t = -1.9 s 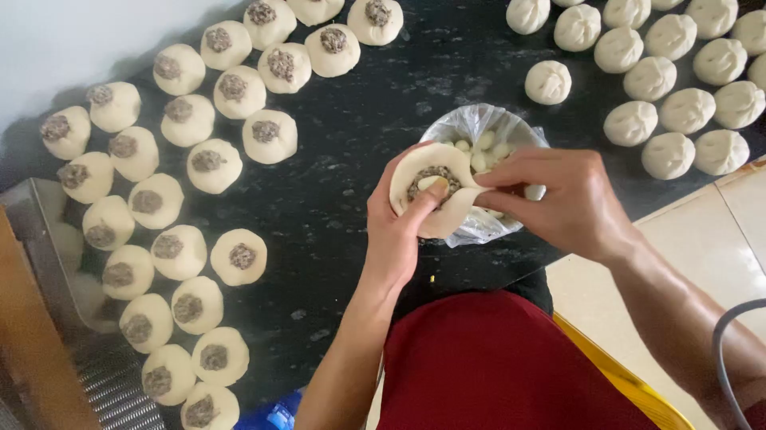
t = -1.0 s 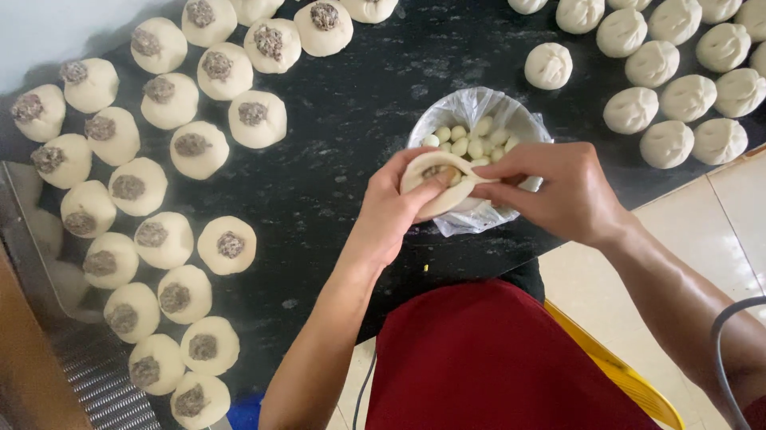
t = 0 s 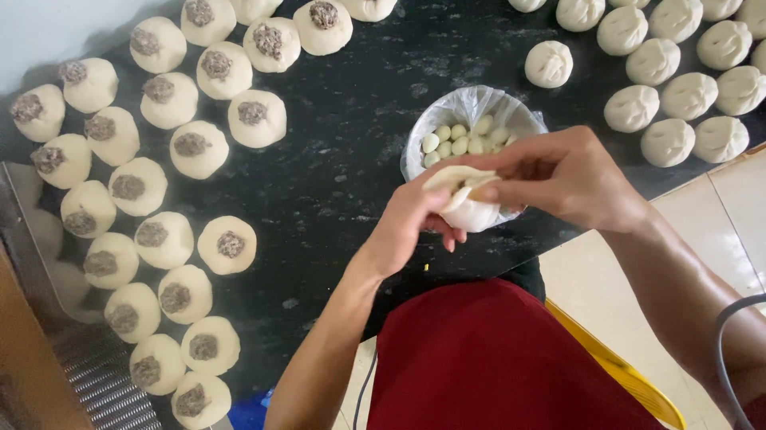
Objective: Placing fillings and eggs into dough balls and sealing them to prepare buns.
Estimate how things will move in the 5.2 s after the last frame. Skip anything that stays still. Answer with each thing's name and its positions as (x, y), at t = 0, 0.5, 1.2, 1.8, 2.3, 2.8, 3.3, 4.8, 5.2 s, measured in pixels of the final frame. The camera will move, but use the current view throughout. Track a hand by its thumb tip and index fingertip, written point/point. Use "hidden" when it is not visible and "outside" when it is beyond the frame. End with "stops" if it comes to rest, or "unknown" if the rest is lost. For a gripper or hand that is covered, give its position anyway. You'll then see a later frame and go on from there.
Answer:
dough bun with meat filling: (464, 197) (464, 201) (433, 188) (452, 192) (528, 59) (496, 30) stops
dough bun with meat filling: (257, 118) (257, 118) (257, 118) (257, 118) (257, 118) (256, 105) (302, 187) (406, 183) (420, 179)
left hand: (441, 188)/(475, 165) (453, 196)/(480, 163) (395, 157)/(446, 153) (306, 123)/(319, 123) (259, 99)/(236, 115) (290, 122)/(249, 102) (294, 183)/(301, 171) (423, 177)/(425, 155) (434, 170)/(437, 155)
right hand: (489, 199)/(478, 174) (486, 204)/(479, 190) (444, 226)/(436, 164) (476, 204)/(476, 188) (535, 57)/(545, 48) (471, 113)/(468, 103) (424, 159)/(426, 144) (466, 191)/(461, 167) (473, 192)/(468, 170)

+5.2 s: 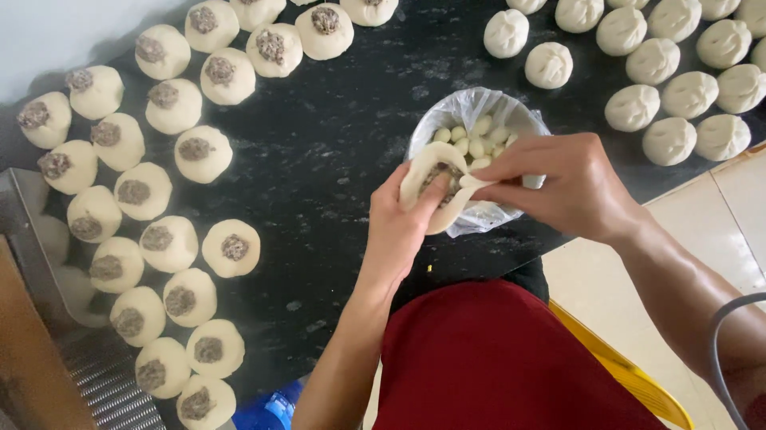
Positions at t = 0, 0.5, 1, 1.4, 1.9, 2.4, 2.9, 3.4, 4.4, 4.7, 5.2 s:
dough bun with meat filling: (437, 188) (437, 192) (441, 183) (456, 204) (459, 208) (431, 202) (427, 205) (571, 117) (567, 88) (573, 60) (573, 60)
dough bun with meat filling: (202, 154) (202, 154) (202, 154) (202, 154) (202, 154) (202, 154) (202, 154) (202, 154) (202, 154) (180, 154) (179, 163)
left hand: (444, 177)/(446, 160) (448, 186)/(452, 164) (424, 178)/(445, 166) (430, 184)/(464, 172) (447, 200)/(470, 169) (385, 166)/(451, 195) (431, 183)/(441, 169) (361, 183)/(388, 175) (163, 143)/(162, 161) (188, 135)/(178, 144) (214, 164)/(176, 150)
right hand: (485, 199)/(480, 176) (479, 204)/(475, 180) (479, 199)/(478, 179) (477, 199)/(470, 177) (485, 212)/(478, 196) (462, 227)/(445, 184) (448, 224)/(447, 201) (579, 123)/(581, 119) (545, 97)/(543, 83) (481, 156)/(475, 138) (478, 190)/(462, 184)

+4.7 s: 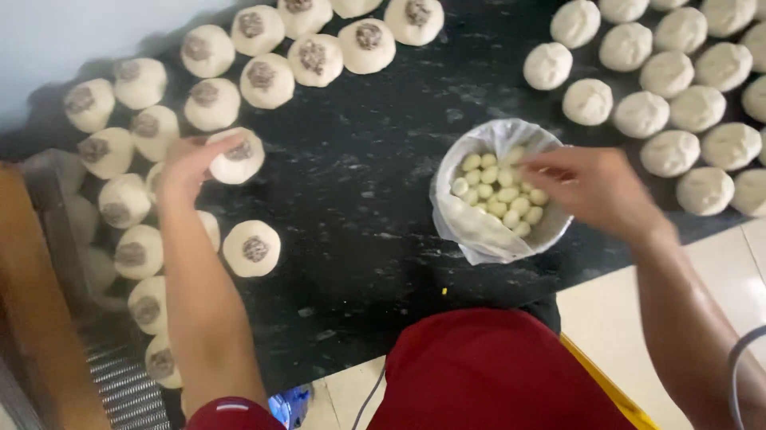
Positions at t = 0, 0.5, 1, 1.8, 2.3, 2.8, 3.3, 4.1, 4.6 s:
dough bun with meat filling: (236, 155) (239, 169) (444, 206) (467, 191) (485, 219) (494, 216) (497, 215) (499, 224) (496, 230)
peeled quail egg: hidden hidden (488, 194) (468, 184) hidden hidden hidden hidden hidden
left hand: (239, 134)/(227, 141) (265, 166)/(230, 149) (413, 187)/(438, 173) (465, 186)/(472, 161) (489, 212)/(503, 181) (497, 217)/(504, 189) (491, 225)/(504, 190) (478, 215)/(509, 195) (485, 226)/(511, 195)
right hand: (532, 185)/(526, 167) (523, 218)/(506, 210) (495, 208)/(498, 185) (516, 221)/(513, 195) (533, 221)/(526, 168) (529, 230)/(524, 172) (524, 237)/(515, 182) (523, 221)/(520, 203) (524, 240)/(513, 223)

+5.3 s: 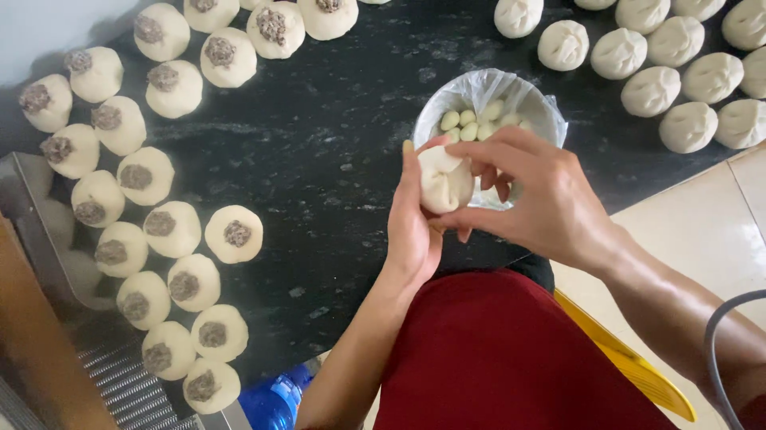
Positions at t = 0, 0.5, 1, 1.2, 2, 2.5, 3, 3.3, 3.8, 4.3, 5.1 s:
dough bun with meat filling: (444, 180) (453, 189) (557, 143) (581, 133) (579, 109) stops
dough bun with meat filling: (233, 234) (233, 234) (233, 234) (219, 267) (250, 241) (372, 216) (431, 190) (417, 183) (435, 185) (439, 191) (468, 218)
peeled quail egg: hidden hidden hidden hidden hidden (492, 166) (444, 186) (418, 176) (420, 162) (436, 183) hidden
left hand: (401, 154)/(446, 139) (390, 159)/(458, 140) (192, 228)/(201, 241) (239, 264)/(197, 252) (272, 250)/(225, 228) (354, 203)/(371, 190) (424, 185)/(434, 165) (412, 178)/(418, 157) (400, 162)/(429, 144) (435, 182)/(432, 152) (471, 207)/(484, 174)
right hand: (456, 221)/(454, 151) (473, 203)/(471, 190) unknown

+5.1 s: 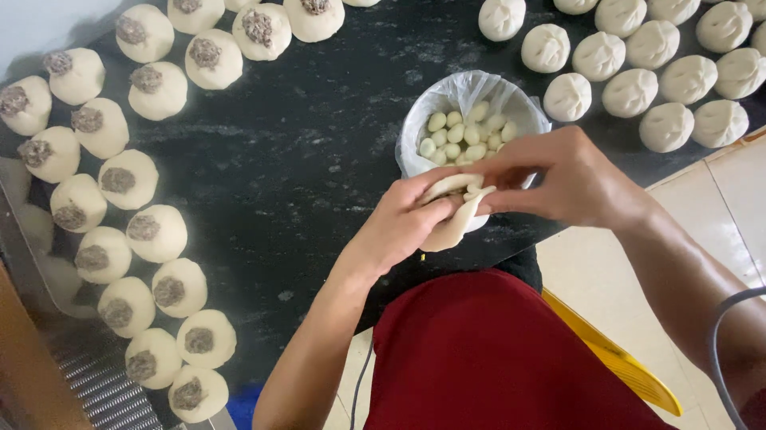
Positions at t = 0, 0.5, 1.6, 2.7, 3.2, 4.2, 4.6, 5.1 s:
dough bun with meat filling: (454, 210) (454, 201) (451, 201) (429, 196) (481, 112) outside hidden hidden
dough bun with meat filling: hidden hidden hidden hidden outside outside outside (349, 177)
left hand: (456, 200)/(469, 166) (452, 193)/(455, 164) (438, 194)/(461, 162) (411, 173)/(441, 160) outside outside outside (312, 158)/(331, 146)
right hand: (488, 209)/(473, 161) (482, 206)/(470, 164) (479, 202)/(471, 184) (447, 217)/(443, 198) (491, 119)/(498, 114) outside (478, 117)/(469, 104) (455, 148)/(449, 134)

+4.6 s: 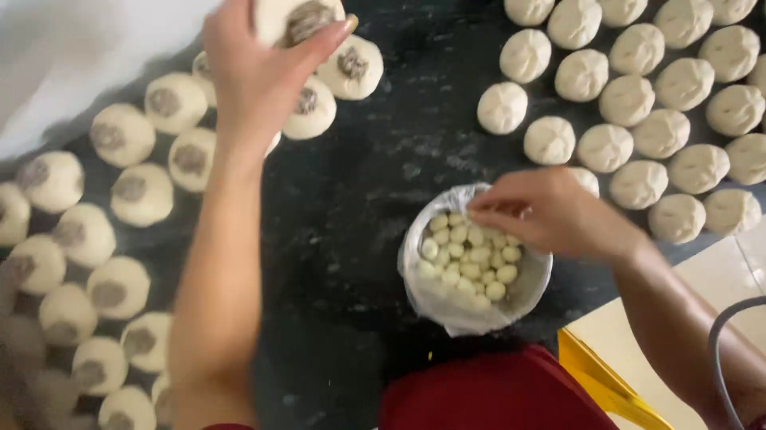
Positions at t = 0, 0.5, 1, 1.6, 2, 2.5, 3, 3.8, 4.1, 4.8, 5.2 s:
dough bun with meat filling: (299, 20) (349, 269) (390, 268) (398, 275) (402, 283) (420, 312) (426, 310) (416, 291) (433, 316) (422, 322) (394, 305)
peeled quail egg: hidden hidden (435, 240) (390, 259) (396, 263) hidden hidden hidden hidden hidden hidden
left hand: (342, 38)/outside (310, 252)/(329, 233) (383, 258)/(394, 234) (386, 265)/(396, 235) (391, 270)/(399, 236) (418, 288)/(434, 259) (427, 288)/(438, 257) (405, 281)/(424, 248) (409, 300)/(445, 268) (411, 308)/(443, 265) (344, 268)/(413, 268)
right hand: (479, 213)/(469, 197) (455, 225)/(448, 209) (443, 260)/(437, 223) (468, 304)/(448, 279) (449, 295)/(448, 263) (466, 300)/(452, 249) (460, 306)/(444, 258) (450, 307)/(443, 281) (460, 306)/(446, 273) (459, 338)/(445, 317) (434, 365)/(404, 297)

